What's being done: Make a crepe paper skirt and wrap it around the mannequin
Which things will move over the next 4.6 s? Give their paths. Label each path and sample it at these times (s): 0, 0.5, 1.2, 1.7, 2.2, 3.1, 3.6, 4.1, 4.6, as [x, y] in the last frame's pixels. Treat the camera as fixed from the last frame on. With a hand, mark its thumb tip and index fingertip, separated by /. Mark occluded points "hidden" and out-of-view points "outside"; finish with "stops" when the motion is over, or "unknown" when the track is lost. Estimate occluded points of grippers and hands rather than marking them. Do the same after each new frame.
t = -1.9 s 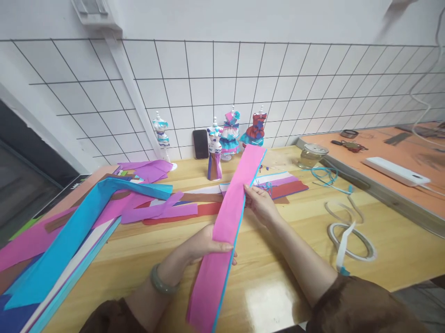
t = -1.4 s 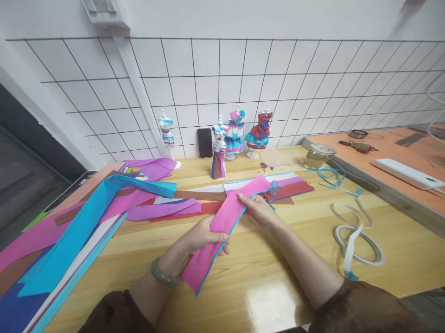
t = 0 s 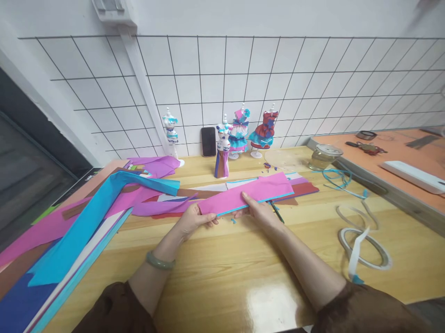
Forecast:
pink crepe paper strip with blue edge: [245, 195] [247, 193] [240, 195] [228, 188] [233, 182] [234, 184] [224, 194] stops
left hand: [218, 215]/[218, 214] [215, 211]/[213, 203] [206, 202]/[203, 203] [194, 194]/[193, 194] [184, 191]/[181, 193] [175, 188]/[172, 188] stops
right hand: [242, 194]/[236, 204] [247, 189]/[239, 202] [242, 194]/[240, 213] [257, 184]/[252, 193] [287, 176]/[284, 186] [296, 181]/[300, 178] [274, 187]/[275, 171] [263, 195]/[261, 181] [274, 186]/[277, 171]

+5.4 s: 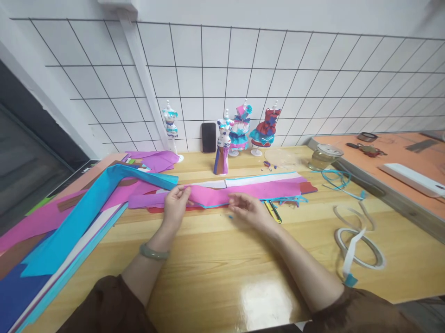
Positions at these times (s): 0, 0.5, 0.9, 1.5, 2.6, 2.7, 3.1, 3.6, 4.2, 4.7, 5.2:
pink crepe paper strip with blue edge: [240, 192] [243, 194] [247, 193] [250, 192] [246, 197] [246, 196] [246, 191] [240, 194] [231, 190] [229, 186] [227, 187]
small mannequin with long striped skirt: [223, 144] [223, 144] [223, 144] [223, 144] [182, 168] [188, 172] [188, 177] [199, 183] [204, 185] stops
left hand: [191, 188]/[190, 188] [217, 207]/[219, 208] [203, 193]/[204, 191] [225, 158]/[210, 145] [185, 167]/[183, 146] [189, 173]/[187, 148] [187, 178]/[192, 154] [200, 185]/[210, 170] [202, 185]/[212, 164] [196, 168]/[213, 166] [210, 183]/[216, 169]
right hand: [231, 208]/[228, 196] [224, 214]/[221, 210] [224, 207]/[225, 217] [226, 205]/[225, 215] [226, 207]/[227, 216] [227, 206]/[227, 215] [237, 196]/[232, 199] [221, 177]/[222, 183] [218, 168]/[220, 174] stops

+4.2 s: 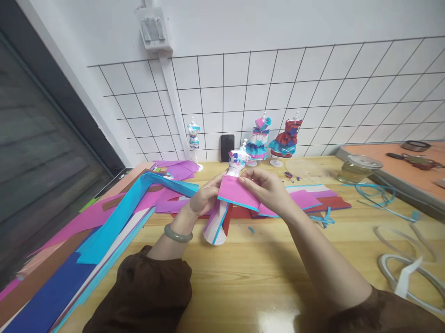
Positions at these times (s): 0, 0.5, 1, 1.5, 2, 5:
pink crepe paper strip with blue edge: [254, 200] [252, 197] [249, 197] [249, 197] [250, 196] [240, 192]
small mannequin with long striped skirt: [227, 194] [226, 195] [226, 196] [225, 196] [224, 194] [213, 183]
left hand: [225, 194]/[235, 174] [220, 178]/[236, 176] [233, 193]/[238, 179] [232, 191]/[236, 183] [229, 187]/[234, 179] [219, 174]/[201, 151]
right hand: [241, 179]/[242, 184] [240, 179]/[241, 183] [240, 179]/[241, 183] [240, 179]/[240, 182] [241, 179]/[241, 176] [231, 200]/[229, 196]

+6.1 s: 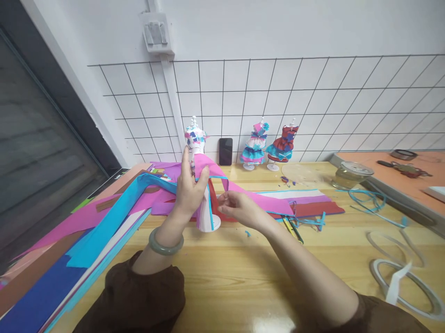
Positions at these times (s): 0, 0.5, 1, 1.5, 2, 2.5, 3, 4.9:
pink crepe paper strip with blue edge: [232, 188] [231, 184] [231, 185] [227, 188] [226, 184] [218, 183] [209, 179] [240, 197]
small mannequin with long striped skirt: [202, 178] [195, 170] [193, 170] [198, 171] [192, 169] [185, 166] [193, 169] [223, 197]
left hand: [209, 169]/[189, 147] [201, 165]/[179, 140] [200, 165]/[177, 139] [203, 168]/[182, 140] [199, 166]/[175, 139] [192, 164]/[165, 139] [196, 163]/[192, 151] [232, 181]/[232, 173]
right hand: [220, 208]/[219, 204] [219, 200]/[215, 202] [221, 199]/[214, 197] [219, 201]/[213, 200] [221, 200]/[214, 193] [219, 200]/[215, 195] [220, 207]/[222, 208] unknown

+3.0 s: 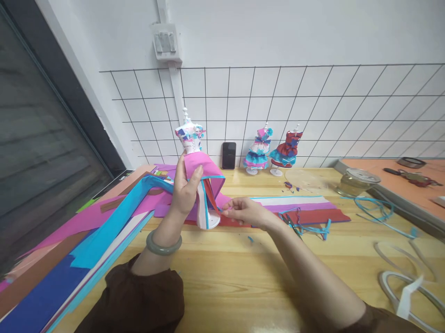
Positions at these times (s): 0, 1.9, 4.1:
pink crepe paper strip with blue edge: [214, 183] [253, 201] [249, 190]
small mannequin with long striped skirt: [198, 173] [228, 201] [227, 203]
left hand: [202, 167]/[198, 155] [237, 185]/[236, 177] [236, 186]/[236, 177]

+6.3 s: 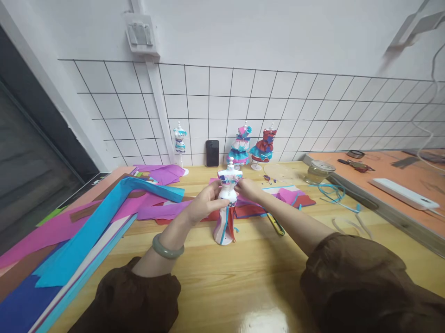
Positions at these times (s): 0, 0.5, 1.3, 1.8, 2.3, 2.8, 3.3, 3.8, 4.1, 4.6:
pink crepe paper strip with blue edge: [268, 196] [255, 202] stops
left hand: [232, 203]/[236, 182] [231, 207]/[238, 189] [227, 200]/[228, 179] [230, 199]/[229, 175] [200, 170]/[202, 152] [219, 195]/[217, 181] unknown
right hand: [231, 186]/[235, 189] [248, 191]/[246, 187] [278, 221]/[275, 219] [273, 225]/[274, 217] [273, 223]/[271, 221] [270, 223]/[271, 227] [270, 225]/[274, 237] [268, 226]/[274, 238] [270, 225]/[274, 237] [262, 229]/[267, 240]

